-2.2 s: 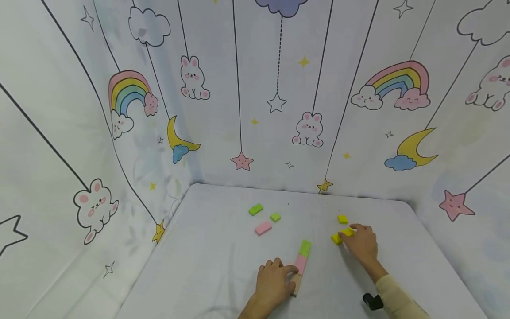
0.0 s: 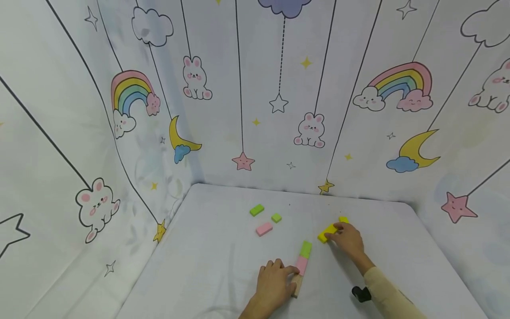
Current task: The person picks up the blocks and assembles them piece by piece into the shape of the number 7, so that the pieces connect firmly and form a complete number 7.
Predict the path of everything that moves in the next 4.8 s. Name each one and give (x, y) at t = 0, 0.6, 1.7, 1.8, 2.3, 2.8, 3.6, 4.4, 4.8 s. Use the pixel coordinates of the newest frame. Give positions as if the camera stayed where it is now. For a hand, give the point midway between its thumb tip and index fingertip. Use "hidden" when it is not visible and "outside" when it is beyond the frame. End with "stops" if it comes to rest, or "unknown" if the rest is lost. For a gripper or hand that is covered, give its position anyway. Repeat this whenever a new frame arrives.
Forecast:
long yellow block: (328, 233) (322, 231) (315, 231) (315, 231) (312, 230) stops
right hand: (334, 232) (327, 230) (320, 229) (320, 229) (317, 229) (316, 230) stops

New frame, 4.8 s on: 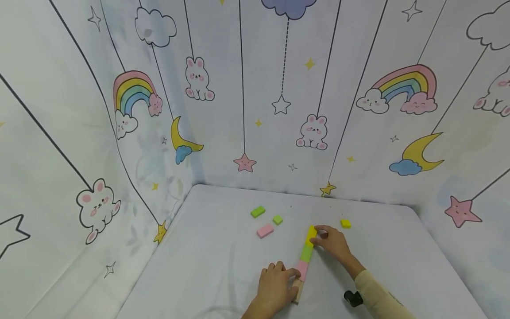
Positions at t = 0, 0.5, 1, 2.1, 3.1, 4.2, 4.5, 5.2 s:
right hand: (315, 236) (315, 237) (314, 239) (313, 241) (348, 223) (350, 224) (349, 224) (345, 225)

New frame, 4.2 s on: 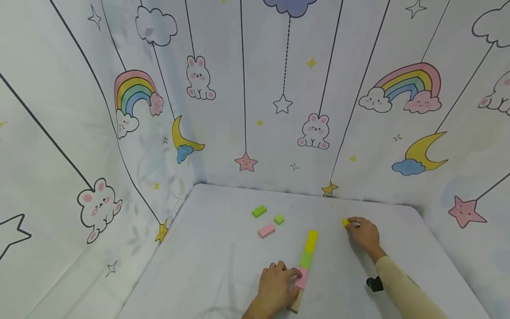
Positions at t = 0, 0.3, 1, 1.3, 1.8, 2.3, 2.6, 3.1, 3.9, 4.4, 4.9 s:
small yellow block: (347, 222) (346, 223) (340, 223) (338, 224) (333, 224) (328, 224) (326, 225) (323, 225) (320, 225) stops
right hand: (352, 224) (351, 224) (347, 225) (344, 225) (338, 226) (334, 227) (332, 227) (328, 227) (324, 226) stops

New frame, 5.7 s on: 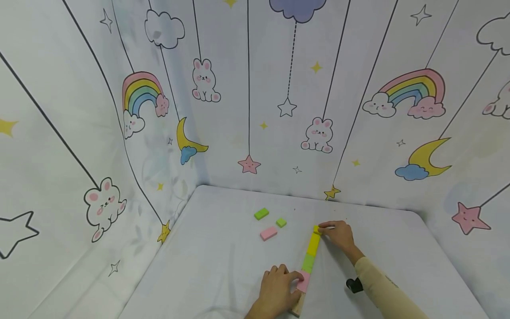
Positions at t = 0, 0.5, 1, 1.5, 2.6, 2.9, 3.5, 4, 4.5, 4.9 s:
right hand: (322, 230) (321, 230) (321, 230) (321, 230) (323, 229) (323, 232) (318, 246) (309, 269) (306, 281) (306, 282)

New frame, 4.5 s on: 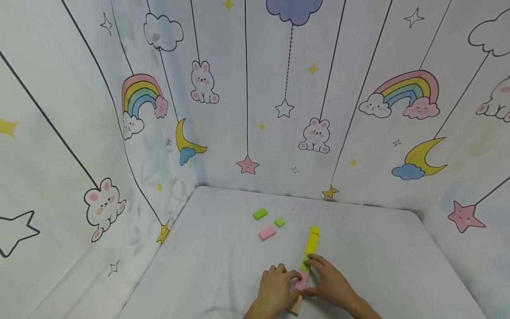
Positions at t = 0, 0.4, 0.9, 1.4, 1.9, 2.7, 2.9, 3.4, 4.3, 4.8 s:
pink block: (266, 233) (266, 233) (266, 233) (266, 233) (266, 233) (266, 233) (271, 232) (270, 232) (275, 233) (280, 233)
left hand: (302, 286) (302, 286) (301, 278) (286, 261) (281, 257) (271, 239) (268, 238) (264, 238) (270, 238) (276, 236)

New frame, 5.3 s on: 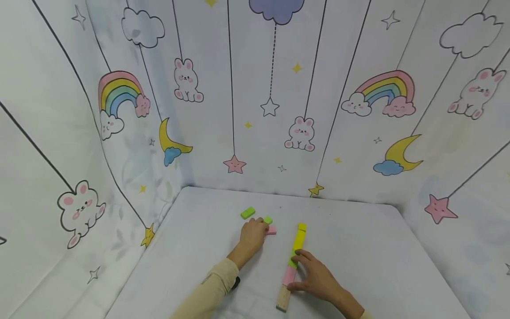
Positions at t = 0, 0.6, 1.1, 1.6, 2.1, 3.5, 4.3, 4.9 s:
pink block: (271, 230) (275, 228) (278, 227) (282, 227) (284, 226) (291, 226) stops
left hand: (266, 233) (271, 229) (274, 227) (277, 226) (279, 225) (287, 225) stops

